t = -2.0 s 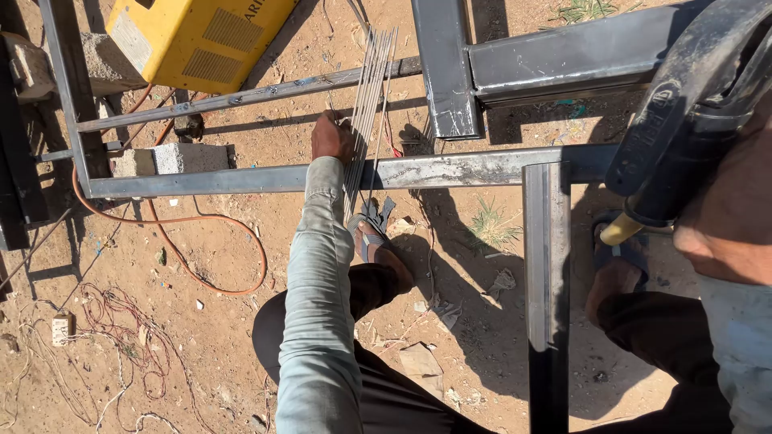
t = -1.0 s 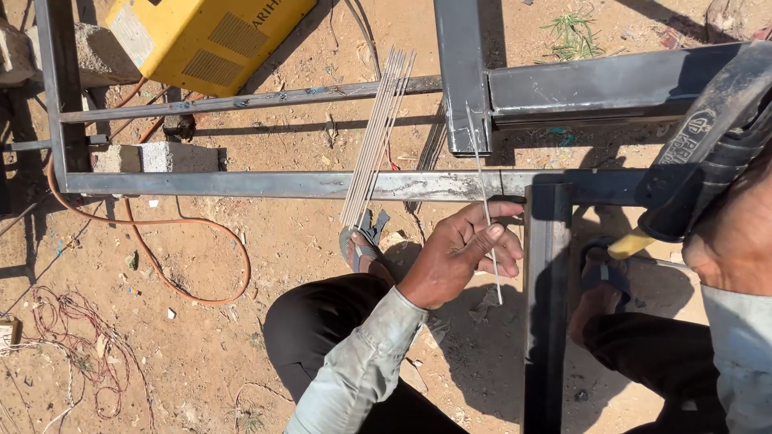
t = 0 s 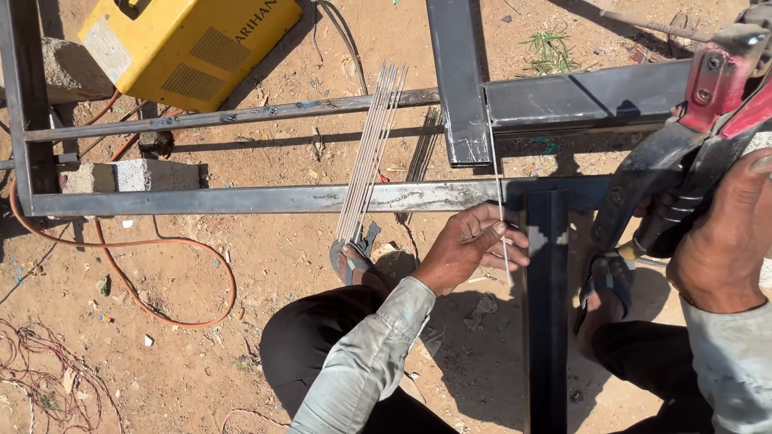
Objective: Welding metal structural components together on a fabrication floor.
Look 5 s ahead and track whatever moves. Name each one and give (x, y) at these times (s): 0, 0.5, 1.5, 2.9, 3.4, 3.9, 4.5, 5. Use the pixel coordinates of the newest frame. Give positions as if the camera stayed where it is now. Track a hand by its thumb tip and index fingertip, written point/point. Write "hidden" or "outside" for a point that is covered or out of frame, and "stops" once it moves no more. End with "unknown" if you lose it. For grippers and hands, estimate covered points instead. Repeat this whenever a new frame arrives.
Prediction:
red and black electrode holder: (696, 139) (653, 136) (576, 140) (570, 143) (586, 128) (592, 124) (567, 142) (569, 143)
right hand: (759, 165)/(674, 105) (661, 171)/(617, 179) (580, 158)/(566, 149) (574, 155)/(564, 170) (593, 148)/(577, 167) (600, 145)/(584, 178) (571, 156)/(555, 151) (571, 162)/(565, 178)

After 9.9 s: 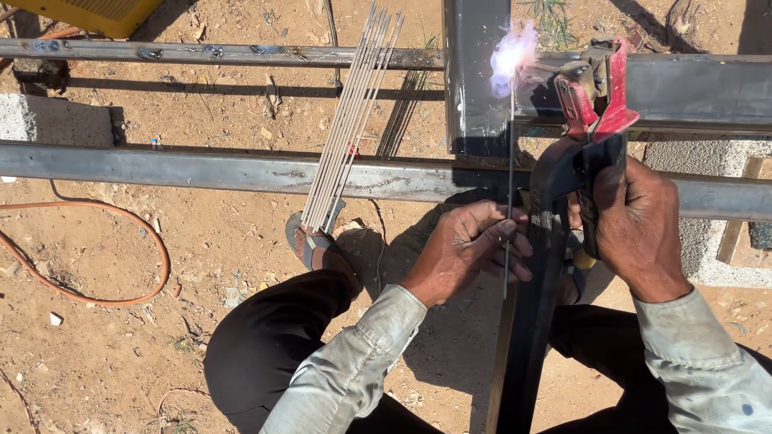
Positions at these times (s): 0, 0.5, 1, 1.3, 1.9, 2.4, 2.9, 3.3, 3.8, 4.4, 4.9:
red and black electrode holder: (595, 142) (594, 142) (595, 145) (595, 145) (593, 147) (590, 146) (610, 147) (597, 149) (590, 147) stops
right hand: (602, 167)/(573, 184) (599, 160)/(571, 180) (599, 169)/(573, 188) (601, 171)/(572, 187) (599, 173)/(573, 193) (598, 176)/(572, 191) (618, 183)/(578, 197) (609, 178)/(579, 196) (595, 175)/(569, 188) stops

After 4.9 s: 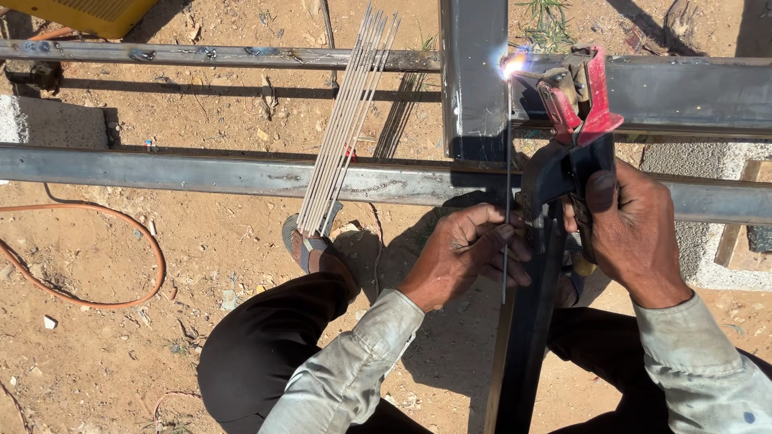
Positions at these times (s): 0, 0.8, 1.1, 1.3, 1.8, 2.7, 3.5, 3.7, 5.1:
red and black electrode holder: (583, 145) (579, 146) (582, 143) (596, 143) (578, 142) (576, 145) (575, 144) (575, 143) (612, 146)
left hand: (509, 230)/(519, 233) (509, 231)/(520, 234) (508, 231)/(519, 233) (508, 231)/(521, 231) (507, 230)/(519, 233) (507, 230)/(519, 233) (505, 231)/(517, 233) (506, 231)/(519, 232) (626, 311)/(547, 206)
right hand: (590, 174)/(565, 190) (587, 177)/(564, 196) (598, 179)/(565, 194) (614, 175)/(570, 193) (590, 171)/(561, 192) (586, 174)/(559, 190) (583, 174)/(560, 193) (583, 175)/(558, 192) (636, 166)/(593, 165)

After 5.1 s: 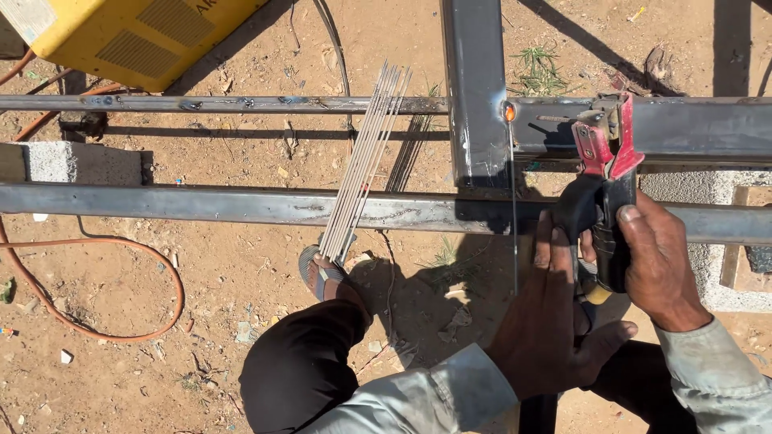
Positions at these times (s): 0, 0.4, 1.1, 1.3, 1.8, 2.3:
red and black electrode holder: (607, 183) (590, 173) (584, 168) (581, 167) (585, 171) (587, 172)
right hand: (628, 201)/(591, 200) (611, 190)/(588, 199) (604, 186)/(585, 198) (598, 186)/(583, 196) (602, 189)/(584, 197) (605, 189)/(588, 203)

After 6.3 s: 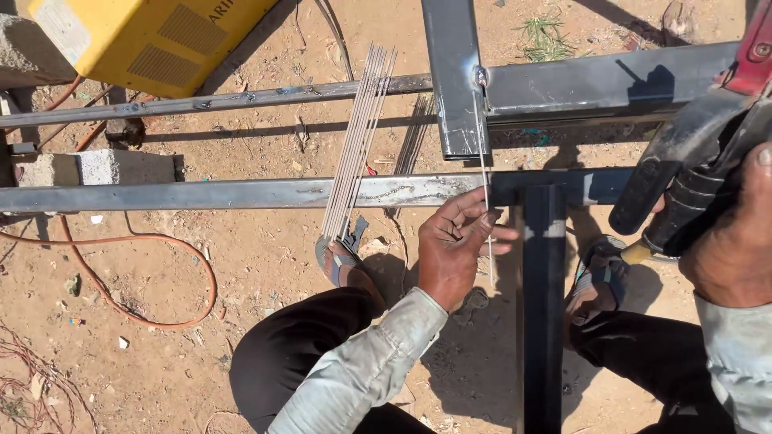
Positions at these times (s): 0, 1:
red and black electrode holder: (718, 139) (639, 144)
thin grey welding rod: (485, 190) (523, 198)
left hand: (493, 220)/(492, 196) (524, 219)/(538, 214)
right hand: (753, 152)/(684, 136) (646, 173)/(614, 177)

